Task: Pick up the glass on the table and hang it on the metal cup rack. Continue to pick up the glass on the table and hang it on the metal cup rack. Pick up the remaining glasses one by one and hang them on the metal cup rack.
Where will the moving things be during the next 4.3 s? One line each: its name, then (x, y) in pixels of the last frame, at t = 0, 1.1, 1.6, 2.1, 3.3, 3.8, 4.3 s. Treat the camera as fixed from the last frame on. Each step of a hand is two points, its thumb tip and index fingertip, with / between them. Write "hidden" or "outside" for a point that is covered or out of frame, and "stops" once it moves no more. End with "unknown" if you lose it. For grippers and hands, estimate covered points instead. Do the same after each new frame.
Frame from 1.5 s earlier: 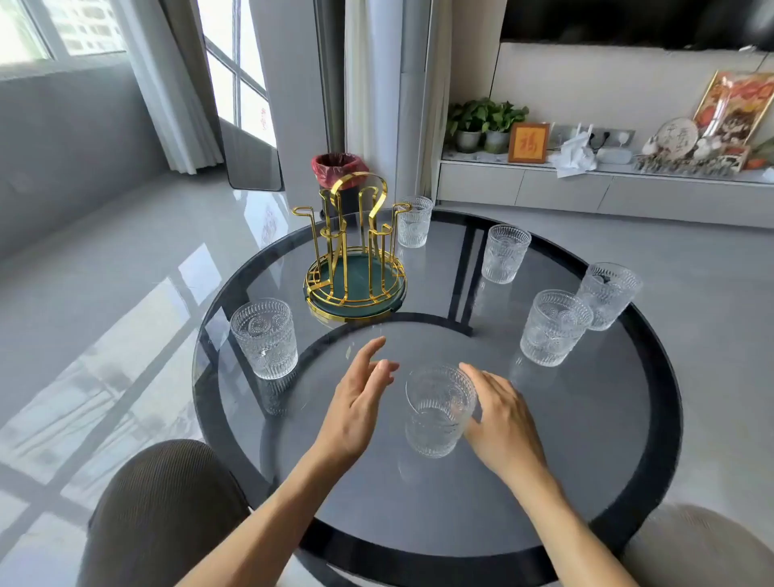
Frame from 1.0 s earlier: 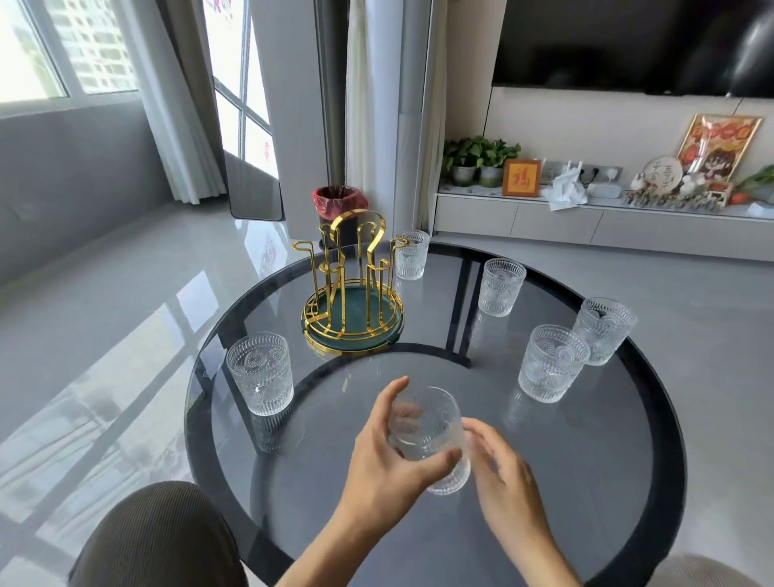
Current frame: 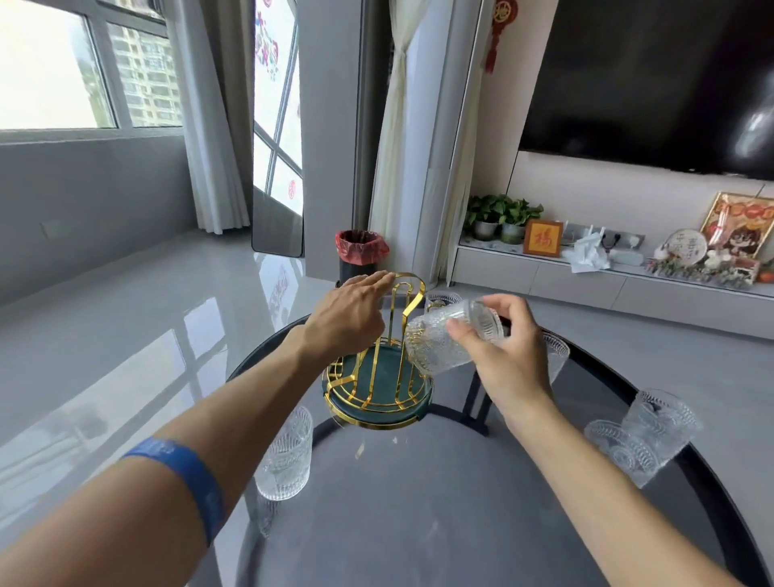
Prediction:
clear ribbed glass: (452, 335) (421, 363) stops
clear ribbed glass: (619, 455) (619, 455) (623, 468) (577, 427) (444, 323) stops
left hand: (372, 305)/(391, 266) (554, 442)/(561, 371) (663, 488)/(606, 403) (600, 456)/(559, 379) (417, 288)/(413, 266) (429, 301)/(409, 266) (596, 467)/(594, 396)
right hand: (446, 321)/(473, 304) (540, 494)/(536, 470) (649, 545)/(652, 533) (622, 432)/(566, 423) (444, 330)/(430, 298) (458, 344)/(460, 297) (625, 425)/(636, 384)

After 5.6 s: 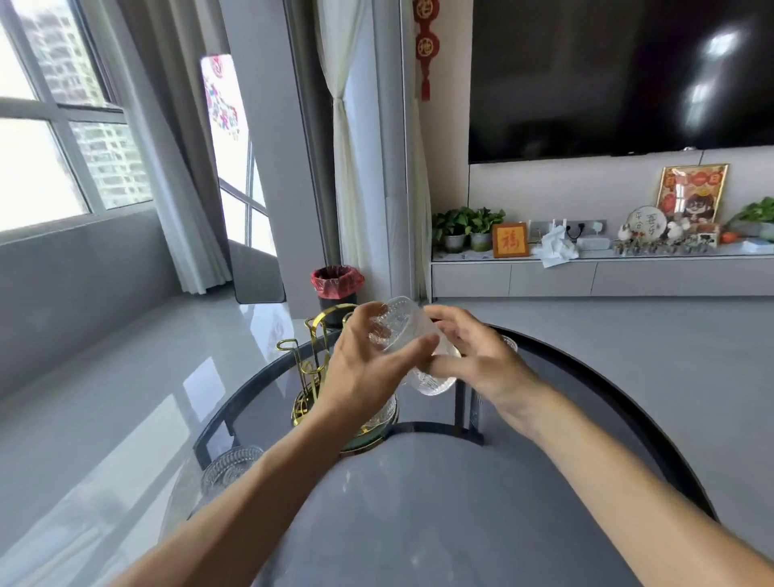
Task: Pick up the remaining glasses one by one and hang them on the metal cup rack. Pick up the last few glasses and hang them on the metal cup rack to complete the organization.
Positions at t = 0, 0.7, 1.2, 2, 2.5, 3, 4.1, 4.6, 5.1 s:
clear ribbed glass: (415, 346) (376, 275) (364, 295) (349, 335) stops
clear ribbed glass: (508, 345) (508, 345) (508, 345) (508, 345) (508, 345) (508, 345) (471, 392) (444, 405) (317, 369)
left hand: (431, 337)/(392, 305) (340, 319)/(333, 296) (328, 330)/(334, 298) (325, 333)/(336, 299) (333, 338)/(334, 301) (467, 449)/(457, 397) (465, 460)/(448, 429) (414, 494)/(424, 472) (295, 466)/(268, 406)
right hand: (421, 355)/(424, 319) (381, 249)/(404, 258) (357, 288)/(370, 269) (346, 310)/(348, 307) (407, 299)/(416, 318) (509, 395)/(532, 374) (453, 412)/(480, 384) (429, 430)/(445, 379) (302, 384)/(336, 329)

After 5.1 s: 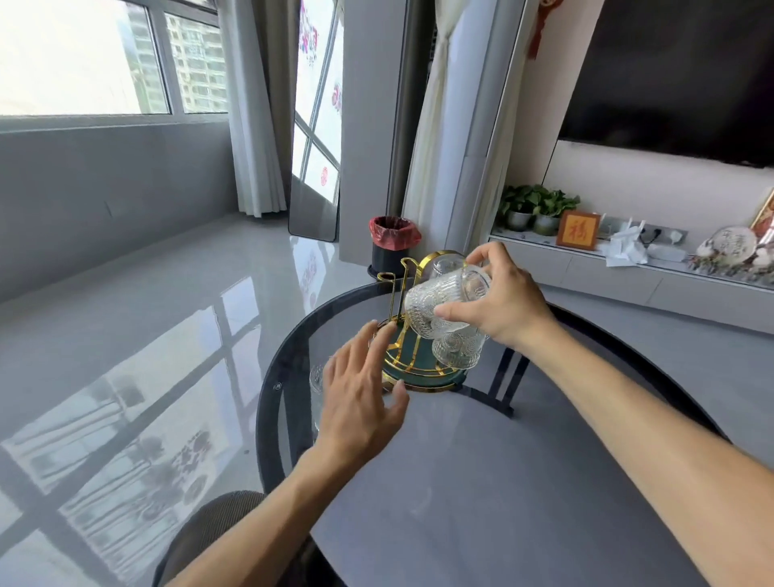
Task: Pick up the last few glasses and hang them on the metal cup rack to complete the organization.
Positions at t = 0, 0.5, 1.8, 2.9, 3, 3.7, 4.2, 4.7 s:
clear ribbed glass: (445, 301) (412, 311) (420, 323) stops
clear ribbed glass: (322, 395) (322, 395) (399, 349) (375, 253) (381, 262) (383, 294) (389, 293) (389, 293)
left hand: (404, 382)/(389, 324) (373, 393)/(333, 335) (386, 326)/(362, 295) (399, 272)/(372, 239) (403, 281)/(375, 249) (408, 316)/(378, 293) (416, 265)/(414, 234) (469, 261)/(463, 254)
right hand: (433, 310)/(469, 268) (404, 320)/(424, 277) (426, 325)/(414, 331) (440, 258)/(435, 246) (439, 259)/(434, 249) (445, 263)/(439, 255) (465, 275)/(444, 239) (512, 287)/(514, 263)

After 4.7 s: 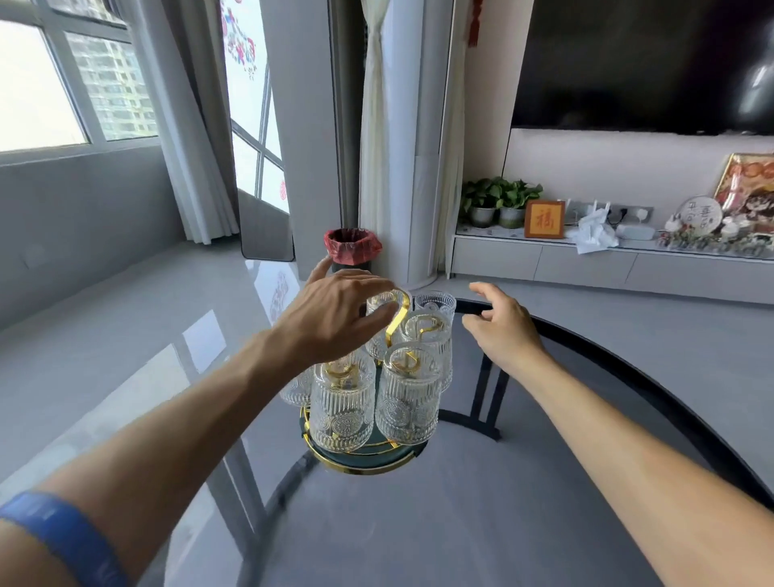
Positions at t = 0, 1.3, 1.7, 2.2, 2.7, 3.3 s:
clear ribbed glass: (435, 307) (467, 280) (351, 226) (260, 263) (317, 280) (338, 309)
left hand: (398, 301)/(395, 287) (404, 304)/(384, 281) (325, 250)/(323, 237) (259, 268)/(232, 243) (332, 279)/(308, 238) (355, 316)/(342, 275)
right hand: (466, 317)/(467, 285) (440, 278)/(479, 212) (364, 190)/(421, 175) (353, 301)/(360, 283) (365, 295)/(357, 285) (370, 290)/(364, 302)

